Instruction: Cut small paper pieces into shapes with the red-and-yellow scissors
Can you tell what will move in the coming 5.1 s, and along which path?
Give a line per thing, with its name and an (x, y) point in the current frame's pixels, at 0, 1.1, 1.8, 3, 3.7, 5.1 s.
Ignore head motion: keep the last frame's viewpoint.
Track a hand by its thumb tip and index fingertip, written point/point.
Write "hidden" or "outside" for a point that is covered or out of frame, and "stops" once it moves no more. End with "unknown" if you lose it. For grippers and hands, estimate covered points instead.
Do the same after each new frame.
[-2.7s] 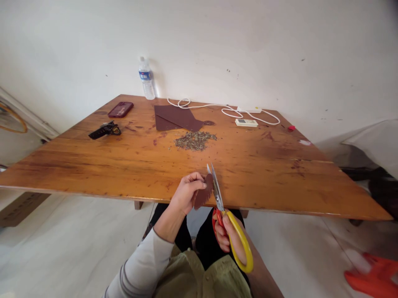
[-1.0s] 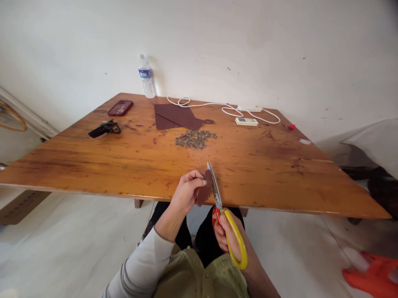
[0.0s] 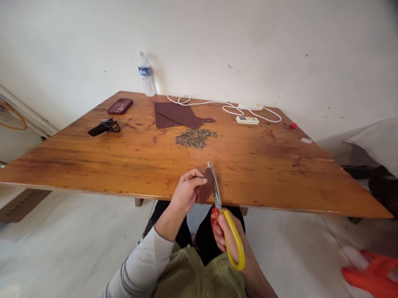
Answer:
left hand: (209, 181)/(202, 181) (207, 184)/(201, 182) (206, 184)/(200, 182) (209, 174)/(202, 171) (207, 169)/(206, 168) (213, 186)/(204, 192)
right hand: (217, 211)/(214, 220) (223, 211)/(216, 218) (223, 211)/(216, 219) (226, 213)/(215, 219) (217, 211)/(208, 221) unknown

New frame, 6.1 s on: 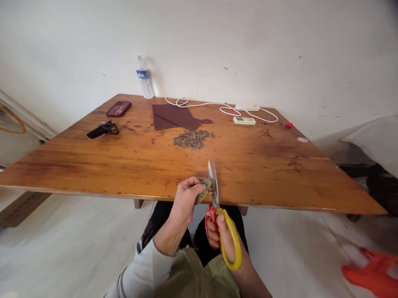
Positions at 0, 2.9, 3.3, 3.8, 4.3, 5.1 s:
small brown paper piece with olive back: (204, 190) (203, 190) (203, 189) (199, 183) stops
left hand: (210, 187)/(199, 193) (207, 185)/(198, 189) (208, 185)/(198, 189) (205, 179)/(196, 183) (205, 178)/(195, 182) (206, 178)/(199, 182)
right hand: (219, 211)/(207, 218) (221, 215)/(214, 220) (226, 216)/(214, 219) (225, 209)/(210, 222) (220, 205)/(210, 221) (218, 209)/(213, 225)

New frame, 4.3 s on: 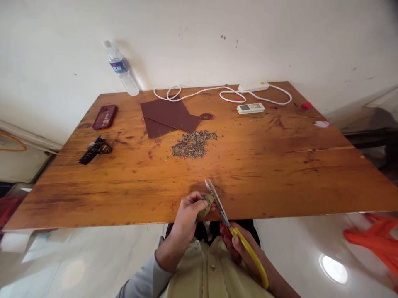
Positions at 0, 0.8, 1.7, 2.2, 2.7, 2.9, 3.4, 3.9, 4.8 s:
red-and-yellow scissors: (228, 225) (227, 224) (224, 225) (228, 226) (229, 224) (231, 226) (235, 228) stops
small brown paper piece with olive back: (206, 205) (207, 207) (209, 208) (208, 210) (208, 210) (208, 211) (208, 212) stops
left hand: (212, 202)/(202, 206) (213, 203)/(206, 207) (213, 205)/(207, 208) (212, 205)/(204, 208) (212, 206)/(204, 207) (213, 207)/(204, 209) (213, 211)/(204, 212) stops
right hand: (232, 232)/(222, 238) (229, 233)/(225, 240) (228, 233)/(219, 238) (234, 235)/(224, 242) (233, 236)/(228, 242) (239, 236)/(229, 242) (240, 240)/(234, 242) (242, 243)/(232, 237) (243, 241)/(235, 239)

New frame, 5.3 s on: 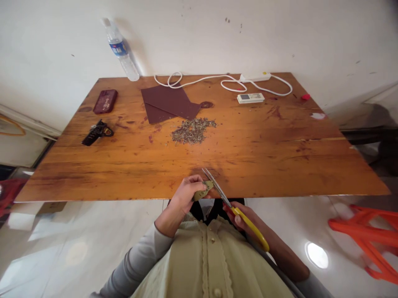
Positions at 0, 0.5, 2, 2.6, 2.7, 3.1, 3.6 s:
right hand: (234, 214)/(224, 213) (234, 213)/(227, 215) (236, 216)/(230, 215) (234, 214)/(226, 212) (231, 212)/(224, 212) (227, 209)/(218, 215) (226, 213)/(220, 216)

